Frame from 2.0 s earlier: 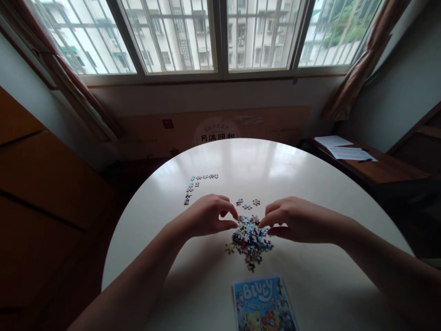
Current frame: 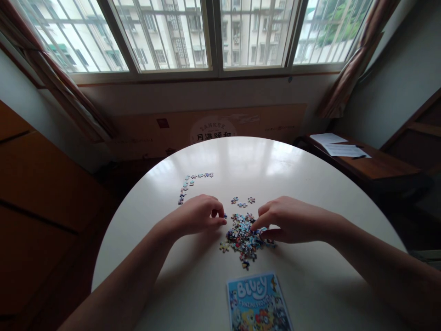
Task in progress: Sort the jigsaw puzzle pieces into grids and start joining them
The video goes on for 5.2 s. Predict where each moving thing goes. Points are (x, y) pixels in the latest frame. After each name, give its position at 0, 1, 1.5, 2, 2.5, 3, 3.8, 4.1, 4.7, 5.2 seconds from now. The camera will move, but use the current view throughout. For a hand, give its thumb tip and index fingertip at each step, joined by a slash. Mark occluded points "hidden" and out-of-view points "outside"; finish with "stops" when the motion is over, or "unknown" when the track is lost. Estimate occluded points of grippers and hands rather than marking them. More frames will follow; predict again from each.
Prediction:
small multicolored puzzle piece: hidden hidden hidden (233, 219) (228, 218) (208, 192) (201, 184) (201, 184) (202, 185) (196, 182)
navy and white puzzle piece: (225, 216) (226, 223) stops
left hand: (226, 224)/(223, 224) (221, 224)/(224, 227) (221, 226)/(225, 229) (223, 216)/(235, 219) (224, 214)/(232, 217) (197, 196)/(208, 194) (196, 190)/(200, 184) (192, 191)/(200, 183) (194, 192)/(204, 186) (186, 187)/(192, 178)
right hand: (265, 236)/(253, 236) (270, 232)/(259, 238) (264, 232)/(250, 233) (264, 229)/(261, 234) (263, 218)/(261, 223) (261, 219)/(260, 224) (262, 214)/(260, 219) (263, 210)/(262, 215) stops

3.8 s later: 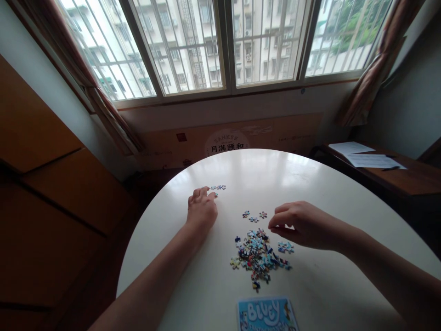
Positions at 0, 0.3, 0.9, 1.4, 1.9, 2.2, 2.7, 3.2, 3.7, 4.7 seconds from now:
left hand: (210, 201)/(214, 195) (207, 202)/(214, 195) (208, 203)/(218, 197) (201, 198)/(207, 190) (205, 201)/(212, 193) (222, 203)/(227, 198) (240, 235)/(250, 241) (240, 235)/(248, 242) (249, 241)/(251, 239) (246, 233)/(249, 237)
right hand: (275, 230)/(273, 235) (276, 226)/(275, 231) (276, 226)/(274, 231) (277, 224)/(275, 229) (278, 223)/(276, 227) (275, 233)/(266, 236) (279, 236)/(266, 242) (277, 236)/(262, 240) (276, 235)/(264, 238) (268, 236)/(263, 235)

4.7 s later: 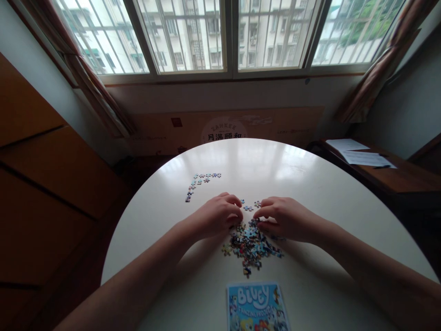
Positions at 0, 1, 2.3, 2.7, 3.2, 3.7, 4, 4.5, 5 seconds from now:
pale blue puzzle piece: hidden hidden (214, 205) (217, 191) (215, 182) stops
left hand: (239, 221)/(241, 225) (238, 229)/(239, 229) (202, 198)/(210, 199) (204, 198)/(215, 194) (198, 187)/(206, 179) (198, 188)/(205, 183) (200, 186)/(209, 181) (206, 189)/(213, 183) (208, 186)/(214, 181)
right hand: (260, 225)/(256, 223) (254, 231)/(244, 229) (254, 224)/(251, 228) stops

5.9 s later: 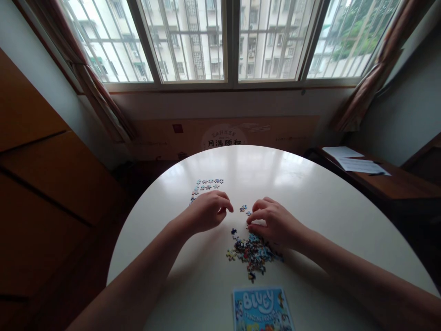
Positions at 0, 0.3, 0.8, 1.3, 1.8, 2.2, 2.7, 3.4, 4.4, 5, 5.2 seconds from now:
dark patterned puzzle piece: hidden hidden hidden hidden hidden (270, 228) (270, 228) (270, 228) (265, 220) (242, 201) (228, 194)
light blue puzzle piece: hidden hidden hidden (261, 224) (265, 214) (270, 214) stops
left hand: (223, 209)/(233, 215) (223, 212)/(233, 218) (232, 227)/(235, 226) (237, 220)/(239, 223) (241, 222)/(248, 226) (254, 237)/(251, 233) (253, 240)/(252, 237) (254, 236)/(253, 235) (239, 216)/(239, 220) (218, 195)/(217, 188) (216, 195)/(216, 188)
right hand: (250, 227)/(247, 227) (251, 230)/(250, 229) (279, 220)/(278, 224) (265, 228)/(261, 224) (268, 218)/(265, 216) (274, 216)/(269, 212) (279, 232)/(278, 235) (278, 229)/(275, 229) (269, 223)/(266, 222) (247, 204)/(246, 204) (233, 193)/(235, 194)

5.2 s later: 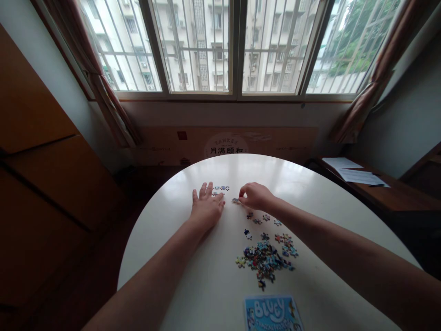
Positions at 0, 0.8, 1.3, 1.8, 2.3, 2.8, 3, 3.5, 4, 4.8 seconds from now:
dark patterned puzzle piece: (236, 200) (232, 196) (228, 195) stops
left hand: (223, 202)/(222, 195) (216, 203)/(222, 196) (216, 203)/(223, 197) (225, 199)/(229, 194) (248, 232)/(232, 231) (247, 233)/(231, 231) (247, 233)/(232, 232) (254, 235)/(244, 235) (250, 239)/(263, 245) (245, 224)/(255, 232)
right hand: (240, 200)/(241, 201) (235, 197)/(231, 198) (231, 196)/(228, 196) (246, 189)/(244, 189) (279, 247)/(274, 245) (278, 246)/(274, 247) (279, 239)/(279, 241) (282, 237)/(276, 237) (285, 246)/(275, 248) (293, 252)/(286, 251)

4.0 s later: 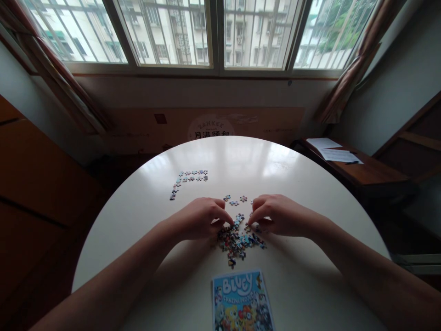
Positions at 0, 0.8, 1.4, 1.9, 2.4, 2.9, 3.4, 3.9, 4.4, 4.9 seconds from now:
greenish multicolored puzzle piece: hidden hidden (261, 236) (245, 212) (186, 196) (187, 196) (184, 190) (182, 190) (182, 189) hidden
left hand: (222, 223)/(235, 228) (218, 209)/(228, 216) (215, 206)/(224, 211) (242, 216)/(245, 215) (183, 192)/(185, 195) (186, 192)/(186, 194) (179, 182)/(181, 184) (181, 187)/(183, 187) (182, 186)/(183, 186) (202, 189)/(202, 190)
right hand: (257, 226)/(247, 230) (263, 231)/(257, 231) (266, 232)/(264, 234) (246, 219)/(249, 217) (251, 207)/(247, 208) (252, 211)/(248, 213) (253, 211)/(248, 213) (254, 211)/(249, 213) (254, 211)/(249, 212) (250, 242)/(245, 238)

